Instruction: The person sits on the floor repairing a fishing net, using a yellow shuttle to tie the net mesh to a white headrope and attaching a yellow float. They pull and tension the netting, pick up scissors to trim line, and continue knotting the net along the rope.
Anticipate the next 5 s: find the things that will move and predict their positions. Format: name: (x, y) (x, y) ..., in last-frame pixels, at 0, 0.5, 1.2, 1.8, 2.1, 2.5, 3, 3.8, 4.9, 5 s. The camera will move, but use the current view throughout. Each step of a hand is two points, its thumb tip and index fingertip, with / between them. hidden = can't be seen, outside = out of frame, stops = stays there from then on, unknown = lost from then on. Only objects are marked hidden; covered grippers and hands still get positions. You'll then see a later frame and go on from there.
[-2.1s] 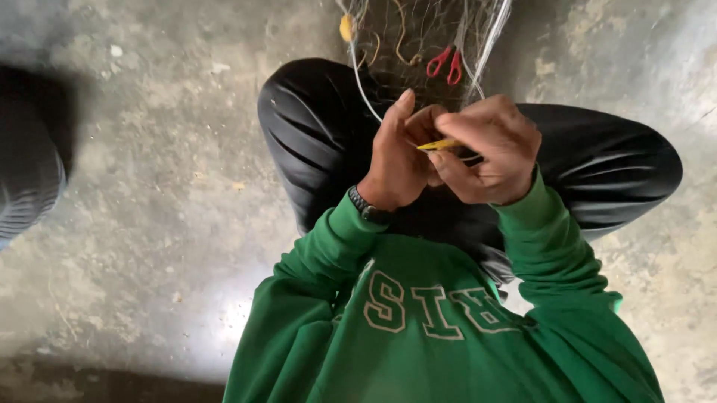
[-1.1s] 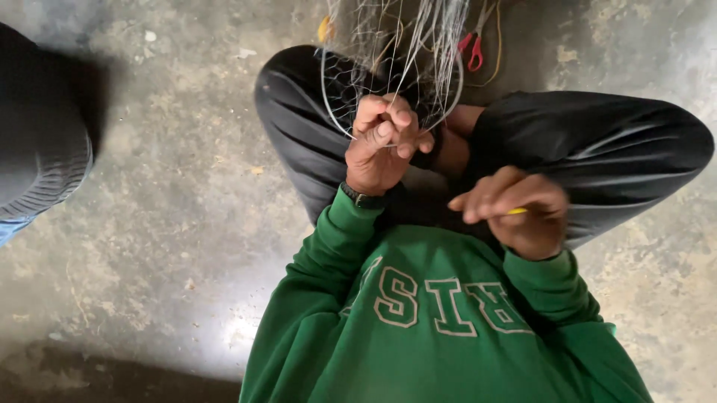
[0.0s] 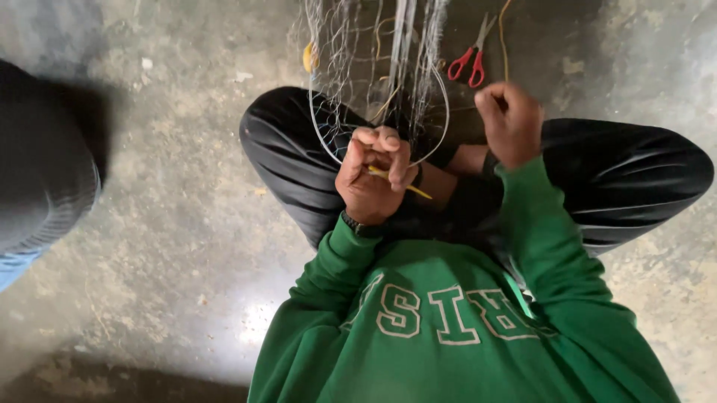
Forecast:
yellow netting shuttle: (401, 184) (425, 172) (432, 154) (440, 134) stops
red-handled scissors: (473, 56) (475, 44) (501, 120) (496, 154) (488, 171) (477, 146) (486, 148) (477, 183) (443, 151) (437, 152)
fishing net with white rope and yellow floats: (378, 73) (387, 66) (363, 72) (393, 79) (399, 68) (384, 84) (378, 86) (404, 78) (390, 80) (389, 82)
left hand: (356, 142)/(373, 137) (379, 152)/(404, 142) (328, 151)/(355, 135) (344, 134)/(374, 133) (350, 140)/(381, 140) (352, 151)/(384, 151) (346, 148)/(375, 140) (422, 155)/(400, 152) (379, 151)/(396, 157) (380, 153)/(396, 156)
right hand: (478, 91)/(482, 102) (473, 53)/(483, 38) (489, 109)/(479, 128) (477, 156)/(471, 161) (467, 162)/(460, 162) (454, 151)/(448, 131) (447, 153)/(445, 160) (453, 152)/(451, 160) (444, 160)/(442, 153) (443, 156)/(440, 146)

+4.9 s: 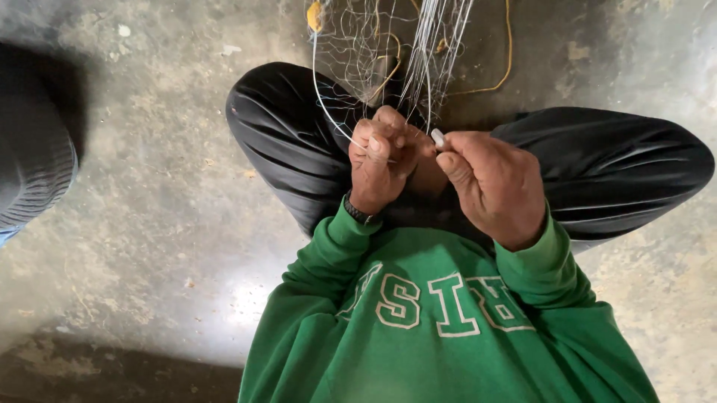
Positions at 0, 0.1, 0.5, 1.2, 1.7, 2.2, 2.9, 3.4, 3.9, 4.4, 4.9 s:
red-handled scissors: (441, 141) (435, 142) (427, 139) (421, 131) (481, 156) (530, 160) (548, 144) (553, 142) (550, 141) (539, 147) (534, 145)
fishing net with white rope and yellow floats: (387, 62) (386, 64) (385, 64) (391, 51) (399, 56) (438, 60) (449, 46) (457, 48) (456, 39) (443, 34) (440, 37)
left hand: (374, 138)/(390, 145) (374, 141)/(391, 144) (382, 147)/(396, 154) (387, 146)/(401, 164) (396, 140)/(400, 136) (360, 125)/(380, 129) (333, 118)/(354, 116) (369, 111)/(370, 87) (381, 110)/(373, 106) (349, 106)/(350, 98) (360, 113)/(357, 94)
right hand: (441, 150)/(440, 143) (441, 146)/(438, 135) (436, 142)/(439, 143) (434, 125)/(437, 145) (479, 140)/(476, 138) (561, 136)/(538, 147) (575, 119)/(555, 128) (581, 116)/(561, 125) (579, 117)/(559, 125) (564, 121)/(548, 130) (562, 121)/(542, 128)

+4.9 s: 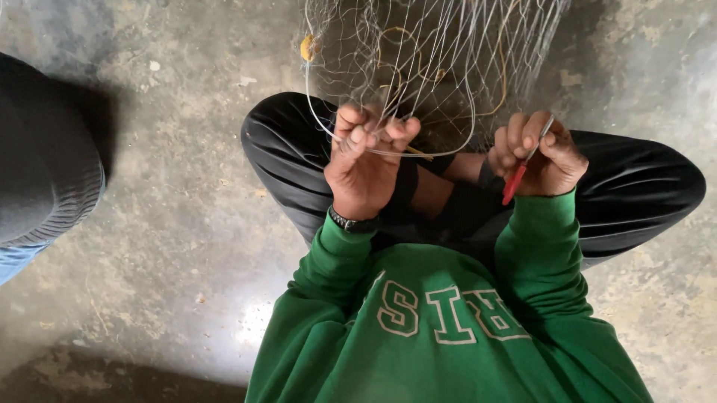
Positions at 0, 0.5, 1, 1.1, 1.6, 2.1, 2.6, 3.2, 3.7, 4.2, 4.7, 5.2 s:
red-handled scissors: (524, 165) (514, 165) (443, 152) (439, 151) (439, 155) (466, 172) (453, 188) (451, 185) (438, 168) (456, 165) (448, 164) (443, 165)
fishing net with white rope and yellow floats: (431, 69) (404, 73) (408, 74) (407, 73) (405, 73) (407, 82) (411, 86) (395, 88) (391, 92) (389, 91) (389, 91) (395, 93)
left hand: (360, 136)/(358, 119) (383, 157)/(378, 132) (386, 164)/(389, 141) (386, 164)/(392, 143) (378, 163)/(393, 143) (371, 153)/(381, 127) (375, 153)/(390, 129) (389, 175)/(382, 143) (392, 194)/(392, 155) (389, 192)/(386, 160) (393, 197)/(391, 165) (391, 192)/(393, 161)
right hand: (549, 142)/(531, 149) (519, 167)/(519, 162) (447, 153)/(449, 146) (446, 153)/(448, 147) (446, 160)/(445, 149) (467, 162)/(467, 158) (449, 173)/(447, 174) (445, 173)/(446, 173) (443, 167)/(442, 168) (460, 167)/(466, 166) (458, 164)/(465, 163) (453, 164)/(451, 152)

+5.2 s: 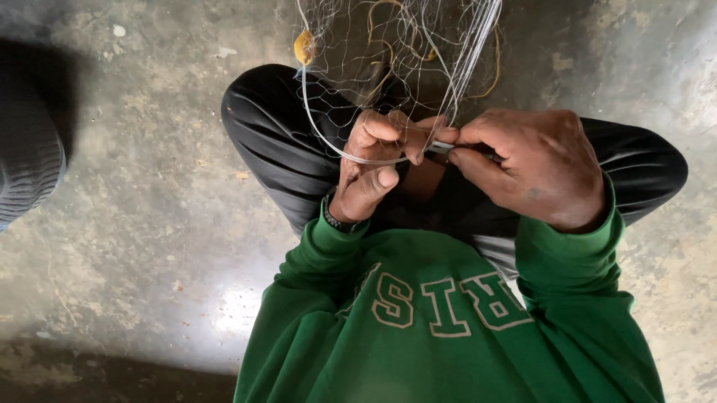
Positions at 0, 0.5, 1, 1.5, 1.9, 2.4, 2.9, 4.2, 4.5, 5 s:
red-handled scissors: (444, 148) (448, 148) (476, 140) (511, 180) (541, 196) (546, 196) (540, 172) (535, 125) (567, 119) (541, 72)
fishing net with white rope and yellow floats: (401, 65) (408, 57) (412, 12) (467, 4) outside (481, 6) (476, 4) outside outside outside
left hand: (393, 175)/(396, 141) (380, 153)/(396, 128) (386, 124)/(405, 112) (451, 107)/(441, 71) (488, 91)/(470, 63) (477, 88)/(463, 77) (491, 94)/(457, 94) (534, 101)/(487, 101) (473, 80)/(444, 75) (424, 70)/(426, 70)
right hand: (454, 147)/(452, 134) (456, 149)/(456, 147) (485, 143)/(478, 141) (507, 177)/(498, 179) (523, 192)/(515, 195) (543, 189)/(525, 182) (530, 156)/(526, 157) (530, 111)/(525, 105) (600, 87)/(568, 97) (561, 39)/(553, 37)

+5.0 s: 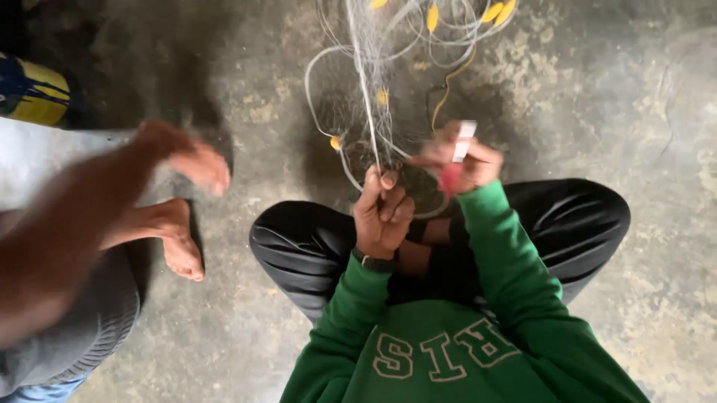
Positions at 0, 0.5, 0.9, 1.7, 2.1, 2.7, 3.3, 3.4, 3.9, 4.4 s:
red-handled scissors: (457, 159) (536, 209) (503, 217) (387, 236) (410, 240) (511, 177) (455, 184) (453, 186) (444, 171) (444, 171)
fishing net with white rope and yellow floats: (375, 95) (391, 96) (380, 80) (365, 75) (355, 72) (387, 94) (394, 94) (394, 97) (392, 102) (428, 115)
left hand: (376, 177)/(374, 177) (302, 184)/(311, 175) (286, 188)/(294, 177) (379, 165)/(376, 158) (343, 165)/(345, 161) (351, 176)/(357, 172) (404, 184)/(409, 174) (406, 184)/(411, 175) (409, 184)/(412, 174) (359, 188)/(360, 180)
right hand: (460, 137)/(455, 137) (551, 188)/(542, 191) (492, 204)/(486, 203) (388, 237)/(384, 236) (406, 235)/(406, 241) (512, 159)/(514, 161) (453, 158)/(457, 161) (453, 160)/(456, 161) (429, 204)/(420, 187) (513, 187)/(494, 202)

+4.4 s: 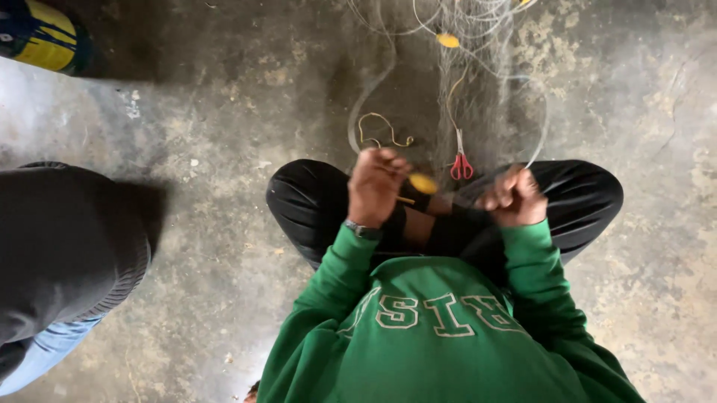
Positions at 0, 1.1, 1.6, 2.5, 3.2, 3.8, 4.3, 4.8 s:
fishing net with white rope and yellow floats: (454, 95) (437, 97) (440, 97) (450, 109) (468, 105) (470, 107) (431, 98) (442, 100)
left hand: (377, 162)/(380, 155) (418, 179)/(431, 177) (349, 164)/(347, 163) (356, 172)/(358, 177) (353, 178)/(357, 177) (360, 174)/(362, 176) (397, 168)/(401, 165) (381, 162)/(379, 159)
right hand: (527, 174)/(507, 187) (488, 172)/(451, 165) (596, 157)/(572, 162) (556, 142)/(547, 142) (608, 142)/(598, 143) (604, 145)/(594, 150) (514, 159)/(463, 149) (543, 154)/(522, 171)

